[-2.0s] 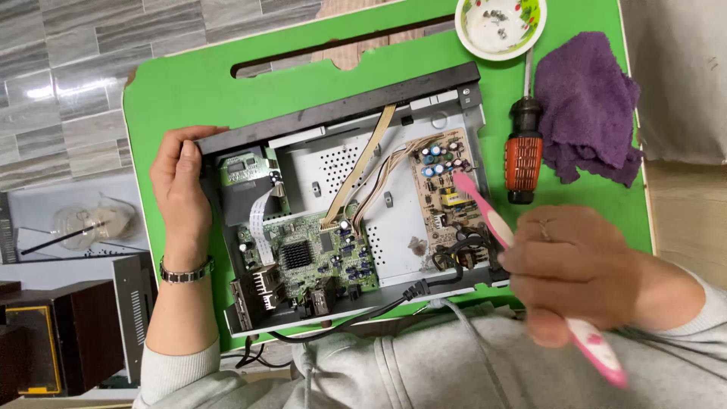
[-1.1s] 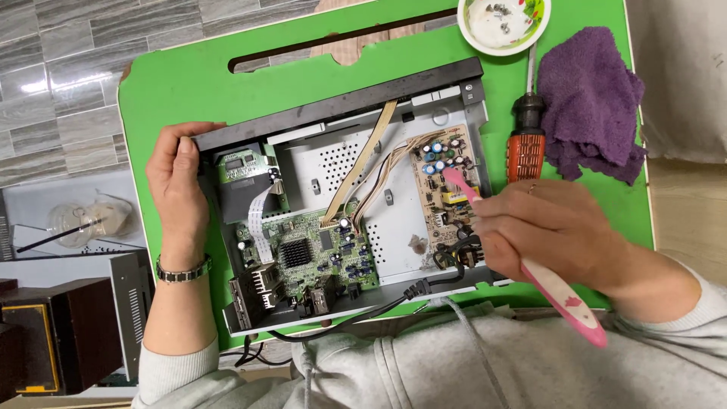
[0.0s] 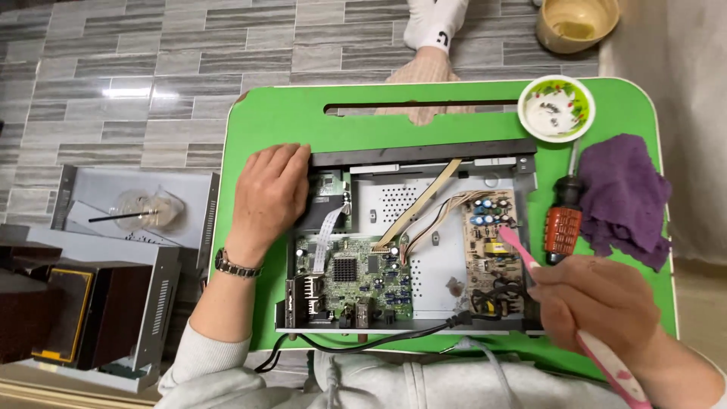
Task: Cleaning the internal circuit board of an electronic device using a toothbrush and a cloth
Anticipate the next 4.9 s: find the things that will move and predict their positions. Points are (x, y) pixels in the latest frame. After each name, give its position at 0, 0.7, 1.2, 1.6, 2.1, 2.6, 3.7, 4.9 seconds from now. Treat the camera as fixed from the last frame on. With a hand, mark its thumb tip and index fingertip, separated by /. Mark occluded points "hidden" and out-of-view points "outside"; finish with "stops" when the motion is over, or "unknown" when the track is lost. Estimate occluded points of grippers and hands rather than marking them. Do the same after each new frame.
pink and white toothbrush: (570, 320) (552, 308) (547, 306) (597, 327) (603, 321) (588, 302) (565, 301) (571, 314)
left hand: (301, 165)/(308, 150) (305, 167)/(309, 147) (316, 178)/(318, 148) (315, 168)/(320, 149) (317, 169)/(320, 149) (317, 169)/(320, 149) (313, 168)/(321, 146) (311, 167)/(320, 146)
right hand: (551, 295)/(537, 295) (535, 276)/(531, 291) (520, 280)/(518, 304) (574, 297)/(553, 297) (581, 269)/(563, 292) (558, 263)/(545, 272) (541, 273)/(538, 282) (541, 291)/(547, 296)

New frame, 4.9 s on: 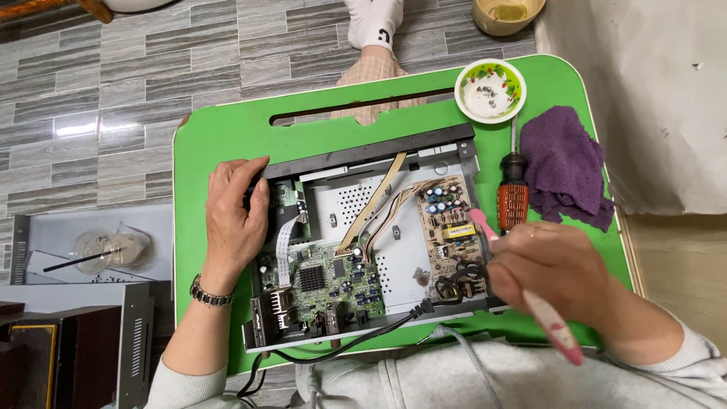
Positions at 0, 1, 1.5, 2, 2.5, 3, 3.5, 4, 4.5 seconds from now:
pink and white toothbrush: (524, 287) (510, 277) (508, 276) (508, 276) (524, 292) (533, 280) (524, 291) (522, 274) (535, 280)
right hand: (494, 270)/(502, 273) (479, 257)/(485, 267) (475, 259)/(485, 267) (473, 258)/(485, 268) (492, 265)/(487, 259) (495, 248)/(499, 259) (487, 261)/(504, 275) (485, 267)/(500, 273) (503, 268)/(509, 277)

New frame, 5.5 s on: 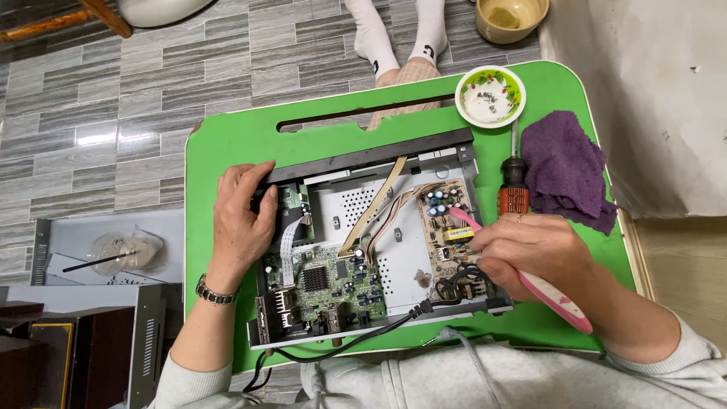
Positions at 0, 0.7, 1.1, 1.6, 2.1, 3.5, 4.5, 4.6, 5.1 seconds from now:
pink and white toothbrush: (520, 272) (520, 272) (520, 272) (520, 273) (520, 273) (519, 289) (509, 288) (509, 287) (527, 296)
right hand: (484, 260)/(498, 272) (479, 259)/(496, 271) (479, 259)/(495, 272) (479, 259)/(495, 272) (480, 259)/(496, 272) (479, 279)/(495, 284) (466, 279)/(496, 280) (468, 280)/(494, 281) (494, 276)/(501, 282)

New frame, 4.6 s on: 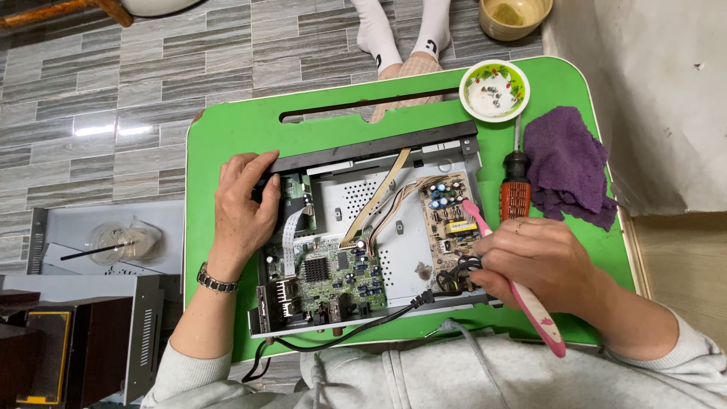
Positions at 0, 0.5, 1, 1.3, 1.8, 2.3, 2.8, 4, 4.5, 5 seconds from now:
pink and white toothbrush: (512, 279) (530, 289) (515, 278) (540, 270) (550, 284) (504, 296) (513, 302) (505, 296) (510, 302) (508, 301)
right hand: (472, 271)/(497, 273) (498, 268)/(503, 275) (481, 260)/(487, 263) (509, 250)/(499, 258) (525, 264)/(525, 273) (468, 294)/(492, 287) (479, 310)/(493, 290) (471, 291)/(490, 286) (476, 294)/(493, 294) (476, 287)/(496, 291)

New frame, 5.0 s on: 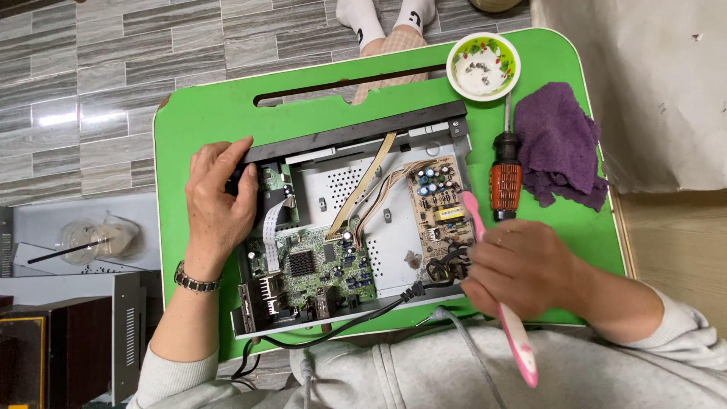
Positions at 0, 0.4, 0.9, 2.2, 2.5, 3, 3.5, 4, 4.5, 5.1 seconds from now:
pink and white toothbrush: (498, 290) (562, 294) (526, 257) (501, 288) (502, 281) (509, 296) (516, 278) (509, 291) (527, 306) (529, 294)
right hand: (465, 278)/(485, 279) (545, 280)/(530, 278) (499, 237)/(490, 239) (469, 276)/(489, 271) (474, 274)/(485, 272) (489, 293)/(494, 280) (501, 292)/(487, 262) (489, 298)/(489, 277) (516, 324)/(504, 286) (512, 294)/(500, 275)

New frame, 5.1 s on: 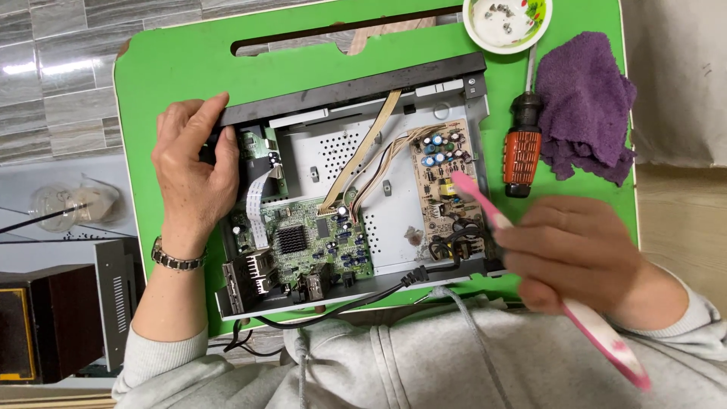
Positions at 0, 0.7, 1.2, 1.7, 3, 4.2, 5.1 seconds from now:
pink and white toothbrush: (549, 283) (540, 258) (542, 276) (546, 264) (562, 273) (569, 272) (534, 269)
right hand: (530, 284)/(514, 259) (519, 255)/(509, 245) (523, 283)/(512, 252) (512, 254)/(513, 248) (548, 265)/(526, 249) (550, 267)/(534, 249) (508, 275)/(507, 249)

